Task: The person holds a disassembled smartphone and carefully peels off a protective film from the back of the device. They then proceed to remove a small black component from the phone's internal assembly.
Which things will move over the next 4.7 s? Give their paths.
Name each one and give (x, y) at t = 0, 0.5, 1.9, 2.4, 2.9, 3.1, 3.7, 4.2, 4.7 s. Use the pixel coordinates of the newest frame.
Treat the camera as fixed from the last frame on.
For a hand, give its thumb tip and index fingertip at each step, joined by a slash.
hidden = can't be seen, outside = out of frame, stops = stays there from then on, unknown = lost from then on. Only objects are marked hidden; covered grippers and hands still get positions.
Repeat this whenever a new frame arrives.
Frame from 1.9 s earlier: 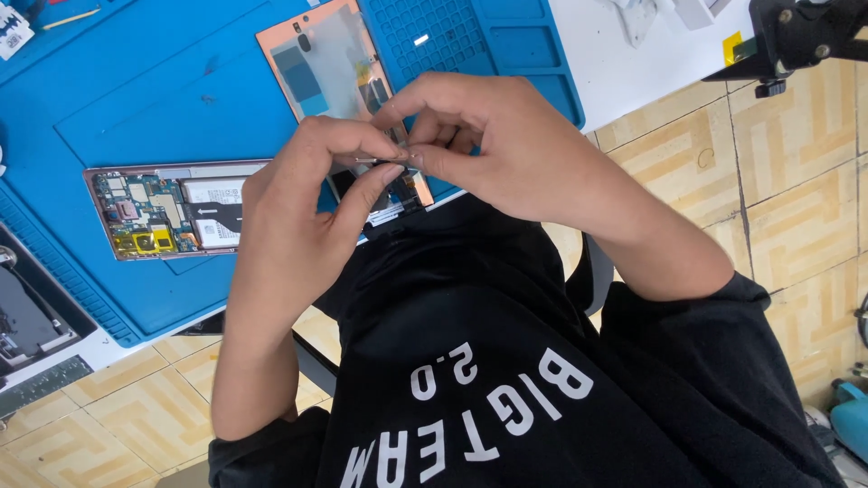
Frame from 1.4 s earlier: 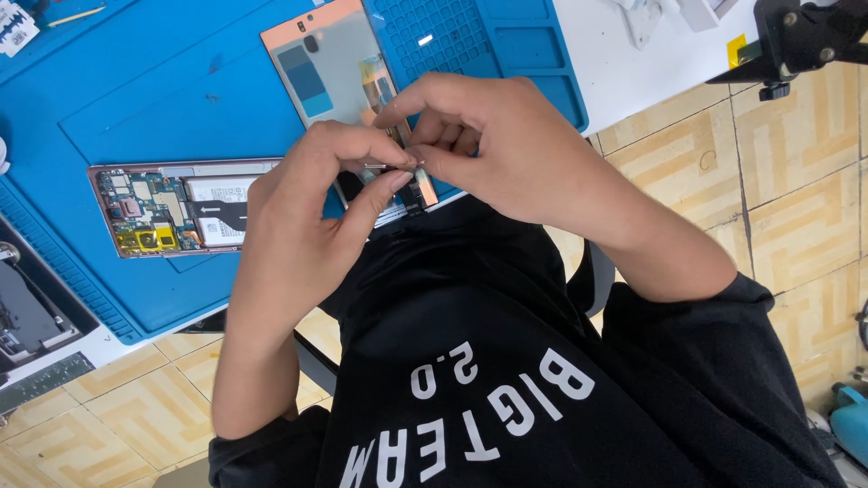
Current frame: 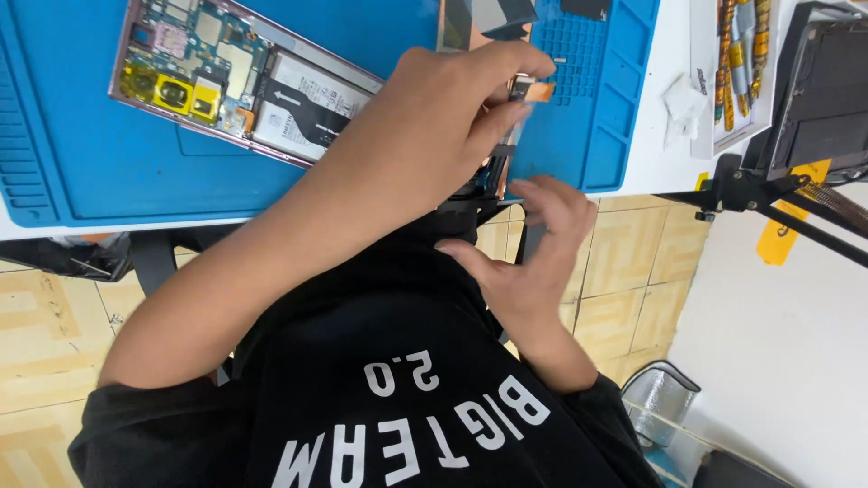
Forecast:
left hand: (514, 104)/(547, 70) (517, 102)/(541, 67) (485, 148)/(568, 72) (489, 151)/(568, 75) (490, 150)/(569, 63) (494, 150)/(569, 59) stops
right hand: (439, 242)/(516, 187) (449, 220)/(507, 186) (466, 216)/(505, 174) (468, 217)/(502, 180) (473, 220)/(506, 182) (479, 222)/(508, 180) (493, 222)/(513, 178) (501, 220)/(519, 178) (504, 218)/(517, 180)

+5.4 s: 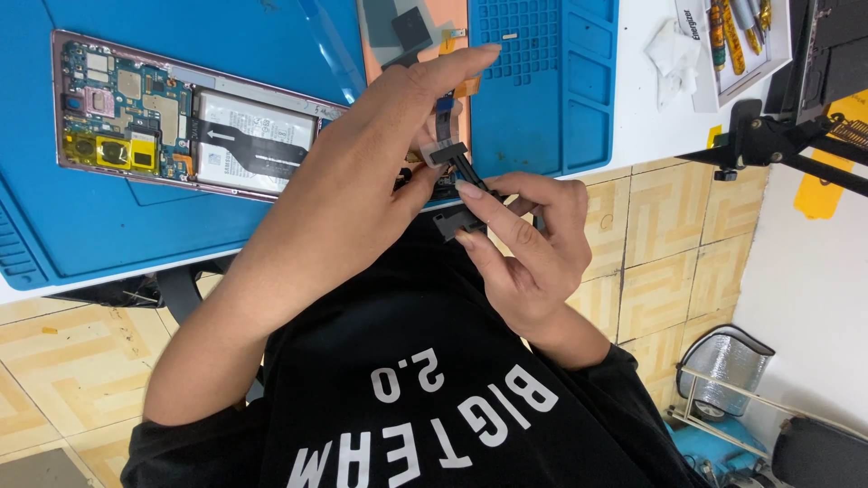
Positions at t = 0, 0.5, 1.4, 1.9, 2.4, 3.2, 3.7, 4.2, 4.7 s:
left hand: (441, 163)/(482, 61) (434, 166)/(483, 58) (439, 168)/(481, 59) (435, 162)/(483, 60) (436, 158)/(486, 61) (434, 162)/(485, 63) (441, 161)/(483, 56) (460, 164)/(483, 51) (438, 154)/(477, 54)
right hand: (468, 229)/(472, 191) (471, 231)/(478, 189) (484, 186)/(456, 195) (465, 178)/(454, 182) (466, 165)/(458, 180) (477, 166)/(465, 178) (488, 174)/(477, 179) (490, 183)/(478, 187) (473, 161)/(460, 159)

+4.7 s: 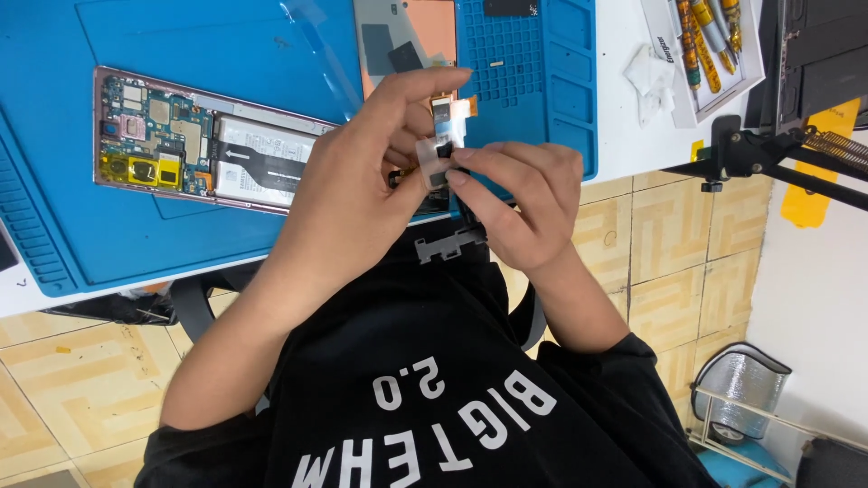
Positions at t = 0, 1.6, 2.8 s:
black plastic bracket with clear film and orange tab: (452, 174) (493, 159) (490, 325)
left hand: (430, 167)/(459, 78) (454, 164)/(458, 78) (338, 23)/outside
right hand: (461, 172)/(449, 170) (499, 151)/(501, 142) (494, 342)/(501, 274)

